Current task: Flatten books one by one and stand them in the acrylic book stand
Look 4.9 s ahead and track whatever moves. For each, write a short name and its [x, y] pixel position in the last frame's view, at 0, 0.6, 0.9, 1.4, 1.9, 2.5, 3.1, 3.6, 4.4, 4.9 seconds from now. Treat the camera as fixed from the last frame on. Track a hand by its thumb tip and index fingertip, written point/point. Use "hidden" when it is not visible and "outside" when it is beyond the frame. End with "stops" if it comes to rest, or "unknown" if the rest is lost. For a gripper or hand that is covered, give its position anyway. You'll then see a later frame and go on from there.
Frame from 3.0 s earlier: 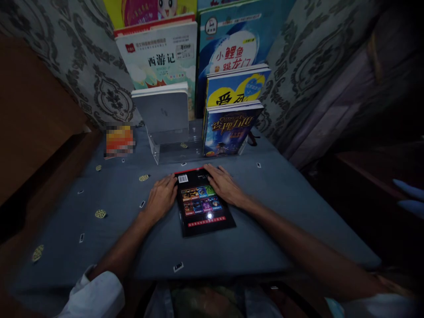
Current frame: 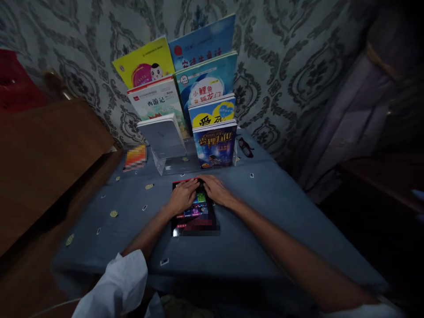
left hand: [194, 192]/[201, 184] [202, 195]/[207, 186] [202, 195]/[208, 186] [196, 192]/[201, 186] [204, 204]/[208, 191] [205, 238]/[218, 228] stops
right hand: [204, 184]/[195, 177] [211, 189]/[199, 177] [211, 191]/[200, 179] [206, 185]/[195, 179] [205, 184]/[197, 177] [203, 186]/[197, 178] [202, 188]/[197, 182] [203, 189]/[198, 182] [181, 210]/[174, 207] [176, 196]/[171, 187]

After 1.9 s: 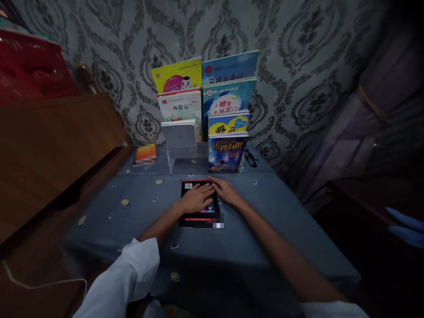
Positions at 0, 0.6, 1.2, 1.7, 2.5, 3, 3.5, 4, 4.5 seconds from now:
left hand: [212, 201]/[216, 191] [214, 229]/[225, 221] [211, 228]/[224, 221] [211, 226]/[222, 219] [213, 228]/[223, 223] [212, 229]/[224, 221] [215, 229]/[221, 218] [189, 191]/[191, 182] [189, 207]/[194, 197]
right hand: [213, 184]/[206, 177] [211, 186]/[206, 179] [211, 187]/[206, 182] [212, 188]/[207, 182] [193, 203]/[185, 201] [186, 191]/[181, 184] [203, 190]/[201, 182] [207, 195]/[204, 185] [207, 194]/[204, 185]

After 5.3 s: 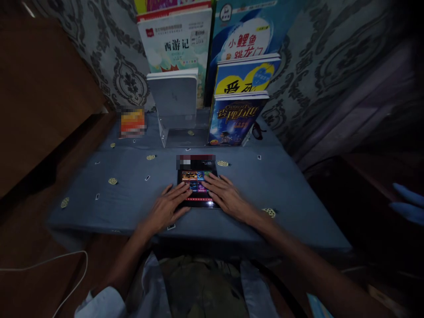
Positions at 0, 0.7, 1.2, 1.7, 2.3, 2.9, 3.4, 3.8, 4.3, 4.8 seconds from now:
red and black magazine: [197, 183] [200, 196] [201, 204] [203, 166] [200, 153] [193, 159] [194, 155] [191, 151] [182, 113] [172, 81]
left hand: [189, 207]/[193, 191] [190, 236]/[195, 210] [182, 233]/[194, 215] [183, 159]/[188, 160] [185, 152]/[188, 152] [179, 156]/[181, 158] [177, 153]/[179, 156] [173, 148]/[175, 150] [159, 105]/[165, 109] [149, 73]/[152, 68]
right hand: [210, 193]/[199, 184] [217, 238]/[204, 217] [224, 232]/[209, 217] [220, 167]/[216, 173] [213, 159]/[211, 152] [208, 166]/[203, 155] [210, 165]/[206, 152] [212, 158]/[205, 153] [203, 122]/[197, 120] [195, 91]/[191, 94]

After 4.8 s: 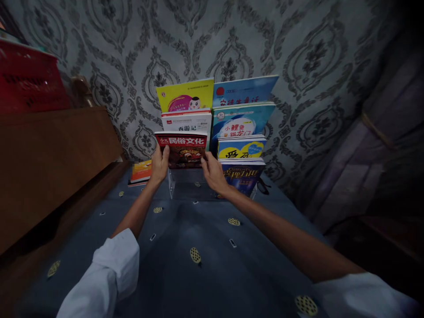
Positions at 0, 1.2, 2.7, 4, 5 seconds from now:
red and black magazine: [184, 151] [187, 153] [185, 162] stops
left hand: [167, 147]/[168, 141] [172, 150]/[164, 131] [167, 152]/[170, 140] [168, 152]/[169, 139] [168, 160]/[164, 141]
right hand: [202, 159]/[198, 160] [203, 164]/[201, 149] [196, 157]/[199, 134] [196, 155]/[199, 135] [200, 171]/[200, 152]

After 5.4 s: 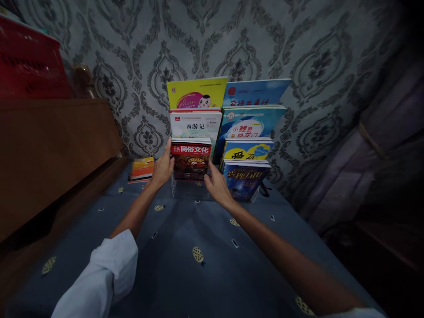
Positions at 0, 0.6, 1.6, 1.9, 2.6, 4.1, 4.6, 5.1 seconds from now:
orange and yellow book: [142, 168] [142, 168] [145, 167] [145, 167] [143, 176] [172, 236] [198, 236] [203, 232]
right hand: [205, 175]/[205, 158] [188, 216]/[180, 206] [187, 219]/[179, 215] [187, 220]/[179, 215] [187, 220]/[179, 216] [205, 231]/[199, 227] [220, 219]/[214, 216] [224, 218]/[216, 214]

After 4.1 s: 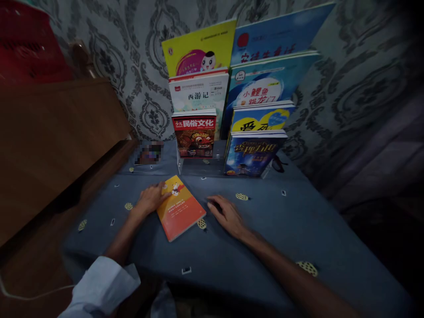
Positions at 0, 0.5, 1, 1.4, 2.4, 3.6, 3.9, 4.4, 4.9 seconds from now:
orange and yellow book: [178, 207] [200, 207] [205, 204] [206, 204] [205, 203] [204, 206] stops
left hand: [170, 192]/[165, 186] [181, 199]/[173, 197] [185, 197]/[182, 188] [194, 197]/[192, 188] [228, 199]/[231, 189] [187, 202]/[188, 190] [184, 213]/[182, 193] [180, 210]/[186, 194] [186, 191]/[192, 186]
right hand: [208, 203]/[203, 200] [225, 193]/[219, 191] [229, 192]/[222, 189] [232, 191]/[226, 184] [233, 190]/[227, 183] [228, 193]/[221, 189] [227, 194]/[220, 190] [235, 204]/[228, 200] [231, 223]/[225, 223]

